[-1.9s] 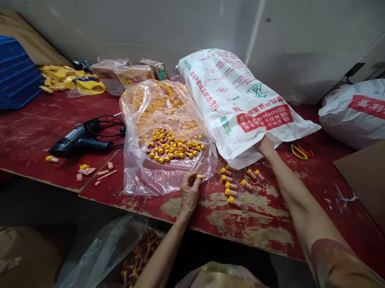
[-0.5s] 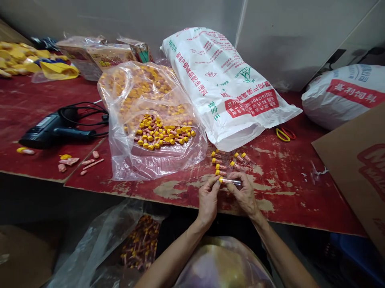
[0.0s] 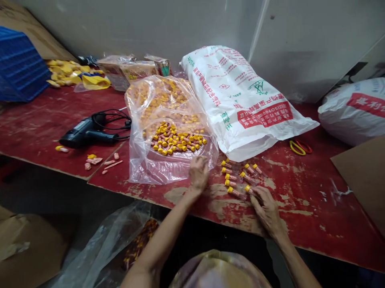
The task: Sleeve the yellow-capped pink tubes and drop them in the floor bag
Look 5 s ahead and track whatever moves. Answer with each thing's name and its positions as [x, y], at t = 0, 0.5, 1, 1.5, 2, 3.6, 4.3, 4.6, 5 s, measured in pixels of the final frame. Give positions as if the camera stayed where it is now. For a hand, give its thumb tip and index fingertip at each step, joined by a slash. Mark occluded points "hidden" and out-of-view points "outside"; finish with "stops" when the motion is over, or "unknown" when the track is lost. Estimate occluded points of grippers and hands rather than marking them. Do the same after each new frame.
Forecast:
yellow-capped pink tube: hidden [195, 152] [202, 171] [223, 174] [235, 188] [269, 183] stops
yellow-capped pink tube: hidden hidden hidden hidden hidden [197, 165] [240, 188] [241, 188] [239, 192]
clear plastic sleeve: hidden hidden hidden hidden hidden hidden [250, 184] [245, 186] [243, 193]
left hand: [206, 163]/[210, 160] [196, 154]/[196, 153] [201, 170]/[198, 168] [221, 176]/[217, 172] [234, 191]/[240, 185] [197, 170]/[194, 167] [236, 191]/[231, 186] [237, 193]/[231, 187] [233, 192]/[233, 184]
right hand: [252, 197]/[249, 189] [260, 152]/[257, 152] [255, 135]/[257, 133] [240, 180]/[235, 173] [234, 191]/[231, 185] [235, 139]/[236, 142] [261, 179]/[260, 179] [255, 183]/[255, 179] [244, 192]/[243, 191]

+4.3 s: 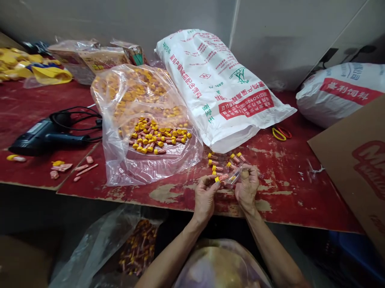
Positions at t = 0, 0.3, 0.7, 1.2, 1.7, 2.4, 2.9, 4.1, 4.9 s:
yellow-capped pink tube: [221, 178] [223, 179] [222, 183] [234, 180] [268, 137] stops
yellow-capped pink tube: hidden hidden hidden hidden hidden [214, 165] [224, 176] hidden hidden
clear plastic sleeve: [235, 174] [231, 176] [229, 183] hidden hidden hidden hidden hidden hidden
clear plastic sleeve: hidden hidden hidden hidden [257, 152] [253, 142] [231, 180] hidden hidden
left hand: [221, 182]/[216, 178] [222, 183]/[217, 179] [218, 183]/[219, 176] [217, 176]/[222, 170] [161, 151]/[162, 148] [217, 168]/[219, 165] [224, 178]/[223, 174] [212, 180]/[213, 171] [160, 150]/[162, 150]
right hand: [244, 168]/[244, 167] [239, 172]/[240, 168] [229, 182]/[228, 181] [236, 174]/[235, 170] [258, 153]/[256, 148] [254, 142]/[254, 140] [227, 179]/[225, 172] [245, 164]/[241, 159] unknown

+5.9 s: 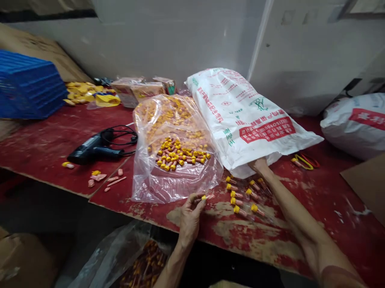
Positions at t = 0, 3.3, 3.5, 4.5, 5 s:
yellow-capped pink tube: [207, 198] [222, 199] stops
yellow-capped pink tube: hidden [204, 191] [219, 195] [291, 182] [286, 185]
left hand: [205, 199]/[203, 195] [202, 194]/[200, 188] [216, 198]/[214, 193] [174, 168]/[176, 166] [173, 167]/[172, 166]

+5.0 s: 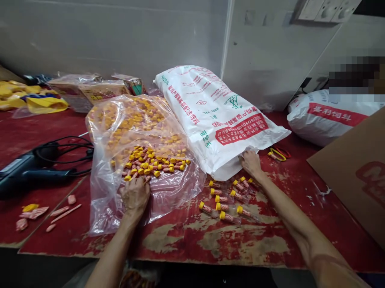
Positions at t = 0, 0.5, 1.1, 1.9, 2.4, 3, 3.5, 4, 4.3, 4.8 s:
yellow-capped pink tube: [244, 212] [244, 212] [244, 212] [244, 212] [244, 212] [244, 212] [244, 212] [244, 212] [247, 210] [258, 224]
yellow-capped pink tube: hidden [170, 203] [211, 222] [224, 241] [222, 241] [255, 238] [260, 239] [264, 240] [232, 247] [230, 252]
clear plastic sleeve: hidden hidden [232, 212] [230, 243] [227, 242] hidden hidden hidden [236, 259] [231, 266]
left hand: [147, 182]/[146, 180] [174, 203]/[171, 200] [209, 229]/[206, 221] [219, 245]/[222, 235] [220, 250]/[222, 236] [205, 239]/[208, 228] [225, 243]/[226, 233] [252, 256]/[247, 241] [238, 250]/[231, 235] [229, 242]/[235, 234]

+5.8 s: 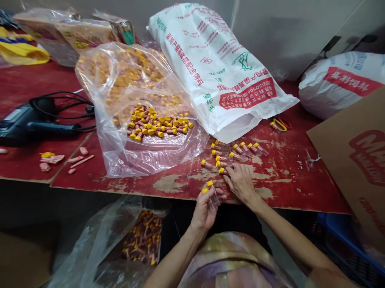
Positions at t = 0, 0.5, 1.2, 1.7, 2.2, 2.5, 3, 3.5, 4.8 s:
yellow-capped pink tube: [207, 164] [207, 164] [207, 164] [246, 184] [231, 182] [222, 181] hidden hidden hidden
bunch of sleeved yellow-capped tubes: [211, 194] [213, 193] [200, 190] [198, 190] [204, 186] [196, 194] [131, 245] hidden hidden
left hand: [216, 188]/[216, 183] [220, 188]/[221, 183] [199, 185]/[202, 175] [197, 185]/[201, 176] [204, 180]/[207, 171] [195, 188]/[195, 178] [133, 229]/[138, 226] unknown
right hand: [227, 175]/[227, 172] [244, 177]/[248, 180] [211, 170]/[211, 166] [241, 180]/[247, 184] [253, 181]/[259, 186] [223, 184]/[220, 180] [135, 263]/[130, 257] [221, 173]/[218, 167] [239, 181]/[239, 184]

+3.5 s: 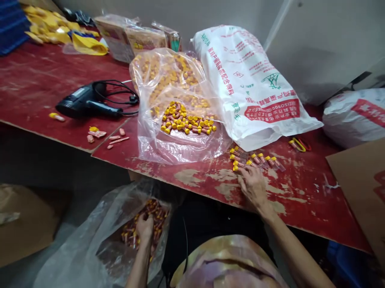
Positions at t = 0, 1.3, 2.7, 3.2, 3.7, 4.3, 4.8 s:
right hand: [240, 177]/[237, 171] [256, 188]/[254, 191] [240, 185]/[237, 185] [257, 174]/[257, 176] [252, 180]/[254, 187] [238, 170]/[235, 168] [246, 173]/[251, 179]

